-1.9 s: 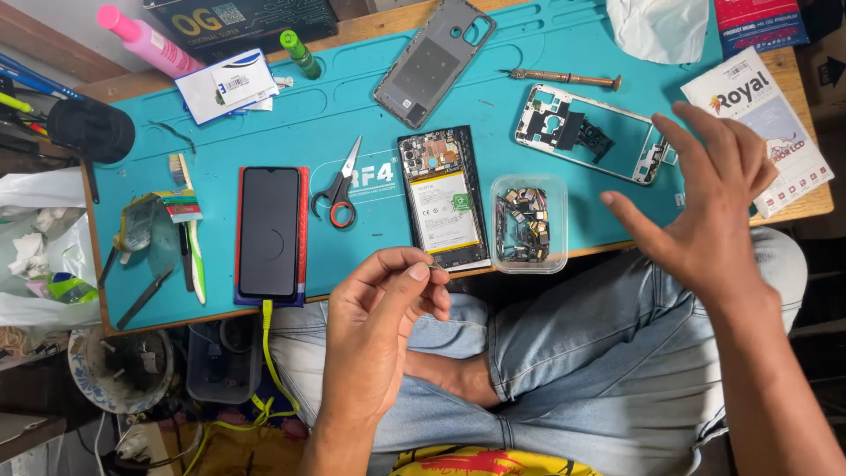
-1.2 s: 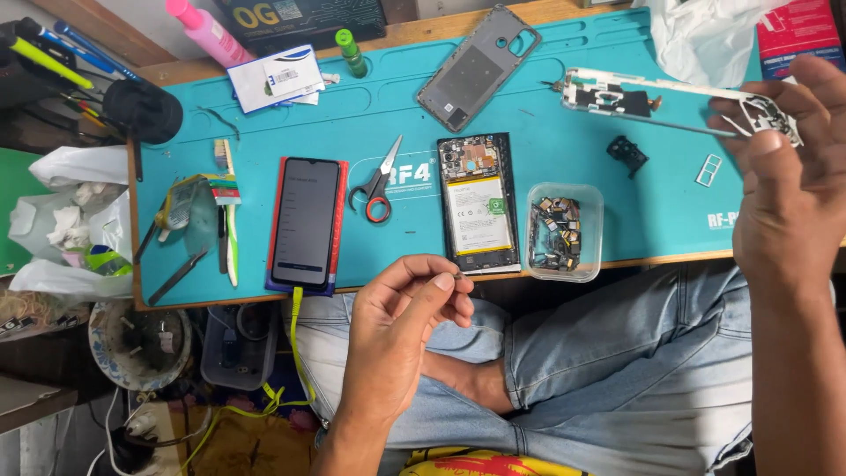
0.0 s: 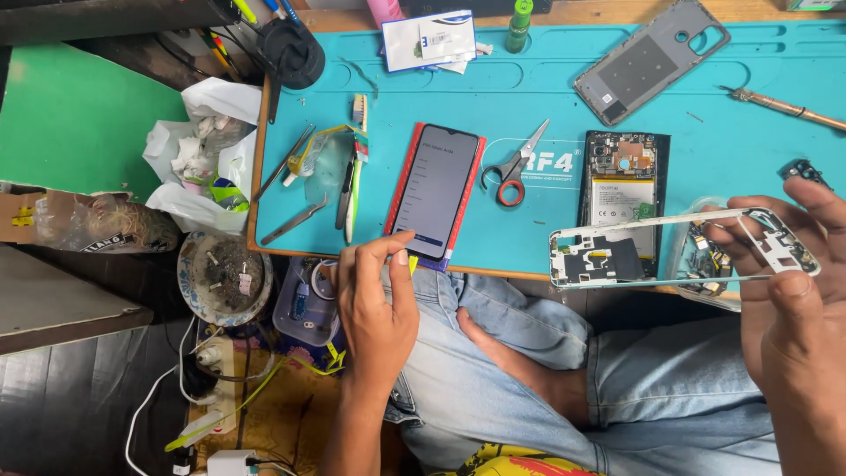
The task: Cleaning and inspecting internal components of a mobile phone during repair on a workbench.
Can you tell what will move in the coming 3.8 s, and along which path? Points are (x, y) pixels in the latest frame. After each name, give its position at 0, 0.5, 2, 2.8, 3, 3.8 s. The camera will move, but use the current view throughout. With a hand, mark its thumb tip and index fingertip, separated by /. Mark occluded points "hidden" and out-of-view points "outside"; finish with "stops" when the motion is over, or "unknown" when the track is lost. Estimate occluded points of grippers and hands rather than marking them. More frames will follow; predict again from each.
white phone mid-frame: (679, 250) (657, 254) (618, 289) (602, 289) (601, 289) (602, 296)
left hand: (405, 256)/(405, 243) (440, 266)/(438, 257) (544, 264)/(555, 251) (552, 275)/(565, 264) (555, 274)/(566, 264) (551, 276)/(558, 272)
right hand: (784, 273)/(802, 182) (748, 273)/(774, 185) (668, 311)/(710, 189) (654, 311)/(695, 185) (655, 312)/(695, 185) (652, 330)/(701, 190)

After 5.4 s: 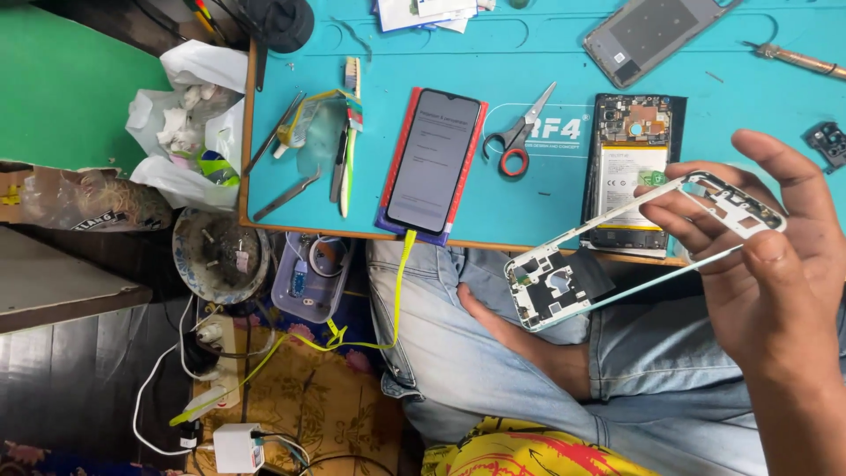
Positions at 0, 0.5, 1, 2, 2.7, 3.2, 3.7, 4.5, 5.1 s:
white phone mid-frame: (641, 250) (644, 250) (648, 249) (647, 249) (630, 235) (533, 242) (538, 261) (543, 290) (540, 303)
right hand: (752, 236)/(748, 134) (762, 238)/(762, 134) (763, 239)/(760, 135) (762, 237)/(759, 135) (740, 249)/(744, 167) (580, 344)/(648, 246) (585, 321)/(600, 231) (577, 355)/(593, 229) (564, 384)/(579, 246)

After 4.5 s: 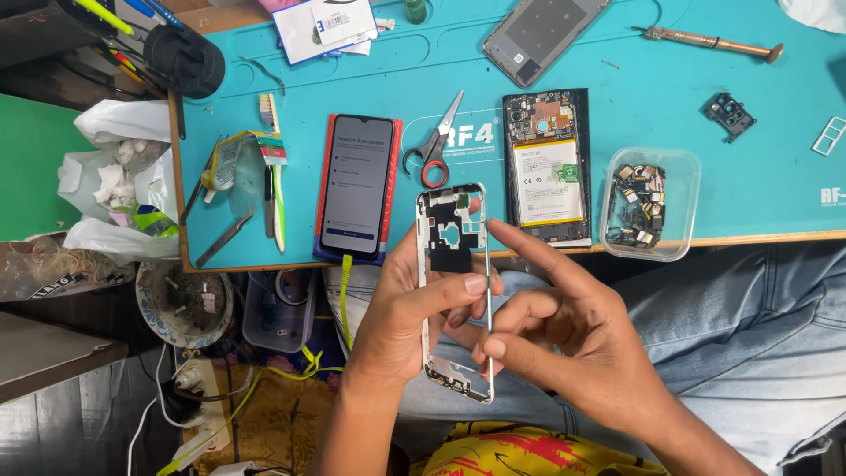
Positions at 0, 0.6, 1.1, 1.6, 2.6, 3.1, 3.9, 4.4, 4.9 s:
white phone mid-frame: (456, 291) (452, 304) (446, 277) (516, 250) (551, 248) (560, 254) (499, 246) (493, 245) (508, 249)
left hand: (470, 286)/(478, 216) (462, 303)/(479, 216) (477, 280)/(462, 230) (483, 357)/(479, 261) (499, 360)/(491, 269) (503, 364)/(493, 274) (431, 322)/(485, 275) (418, 300)/(493, 279) (449, 321)/(494, 274)
right hand: (491, 349)/(494, 226) (478, 380)/(478, 245) (496, 323)/(490, 229) (512, 301)/(530, 205) (553, 270)/(575, 195) (553, 258)/(566, 198) (538, 288)/(550, 193) (541, 285)/(548, 194) (542, 281)/(559, 183)

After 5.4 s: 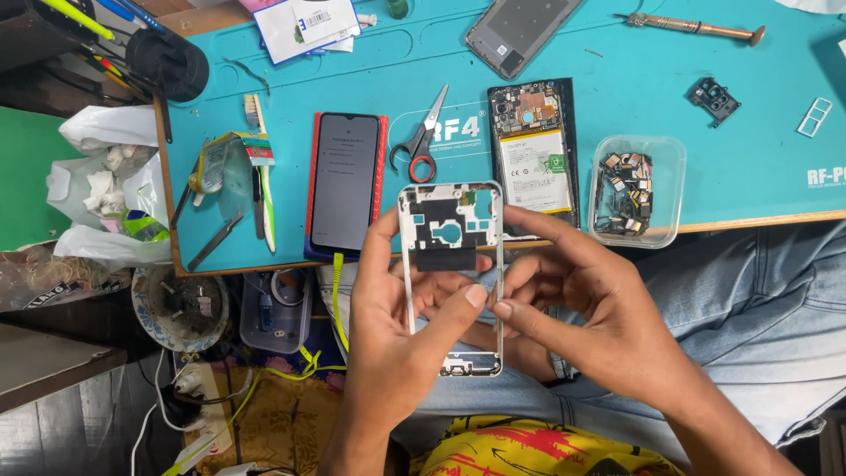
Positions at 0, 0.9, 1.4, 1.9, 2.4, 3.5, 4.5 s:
white phone mid-frame: (452, 280) (453, 303) (446, 302) (448, 303) (448, 304) (438, 301) (430, 290)
left hand: (471, 300)/(426, 203) (470, 308)/(413, 192) (478, 309)/(398, 200) (476, 312)/(398, 201) (477, 310)/(400, 201) (472, 305)/(391, 199) (460, 296)/(380, 199)
right hand: (507, 318)/(501, 209) (489, 347)/(478, 217) (510, 299)/(477, 246) (508, 303)/(479, 265) (508, 307)/(487, 299) (501, 313)/(474, 290) (490, 323)/(471, 266)

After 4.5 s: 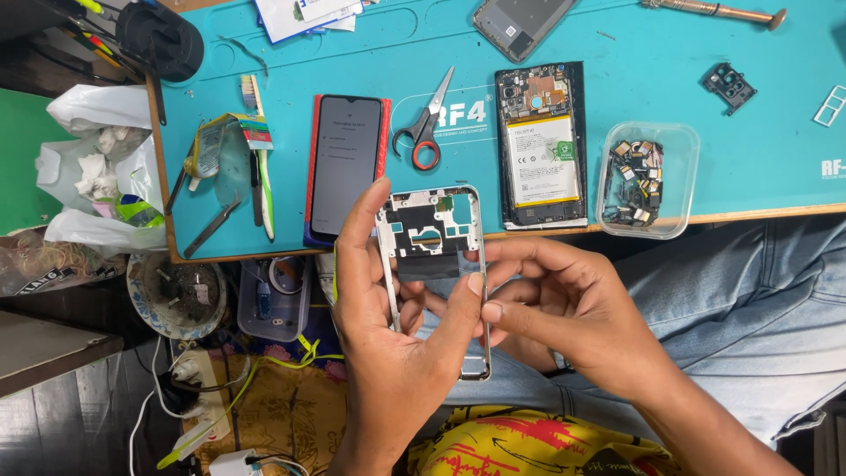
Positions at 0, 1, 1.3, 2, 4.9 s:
white phone mid-frame: (434, 283) (525, 211) (818, 79) (718, 124) (718, 124)
left hand: (466, 290)/(386, 187) (476, 353)/(458, 262) (471, 326)/(458, 256) (485, 308)/(475, 251) (364, 262)/(284, 222)
right hand: (496, 317)/(476, 259) (560, 240)/(569, 170) (816, 121)/outside (791, 140)/(826, 89) unknown

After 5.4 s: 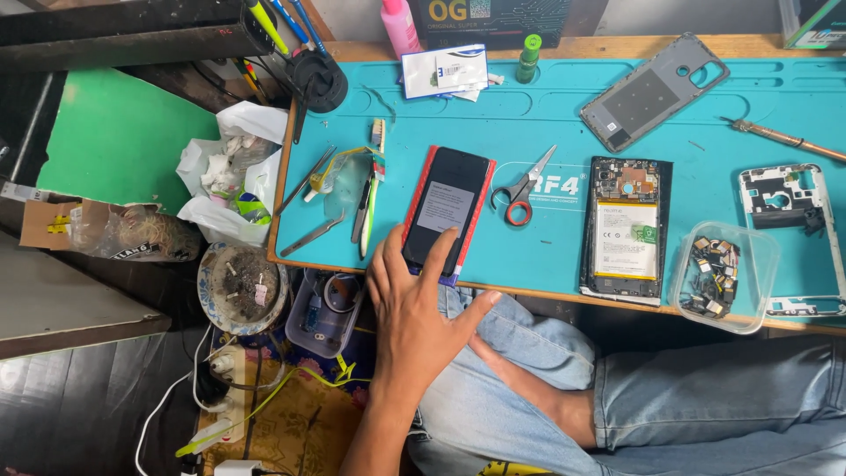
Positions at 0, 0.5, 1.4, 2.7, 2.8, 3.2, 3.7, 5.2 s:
black and red scissors: (524, 189) (524, 189) (524, 189) (524, 189) (524, 189) (529, 188) (528, 165) (359, 109)
left hand: (497, 296)/(455, 229) (480, 287)/(417, 225) (477, 290)/(414, 228) (462, 307)/(417, 240) (461, 306)/(413, 239) (460, 305)/(411, 240) (462, 305)/(414, 240) (344, 110)/(350, 95)

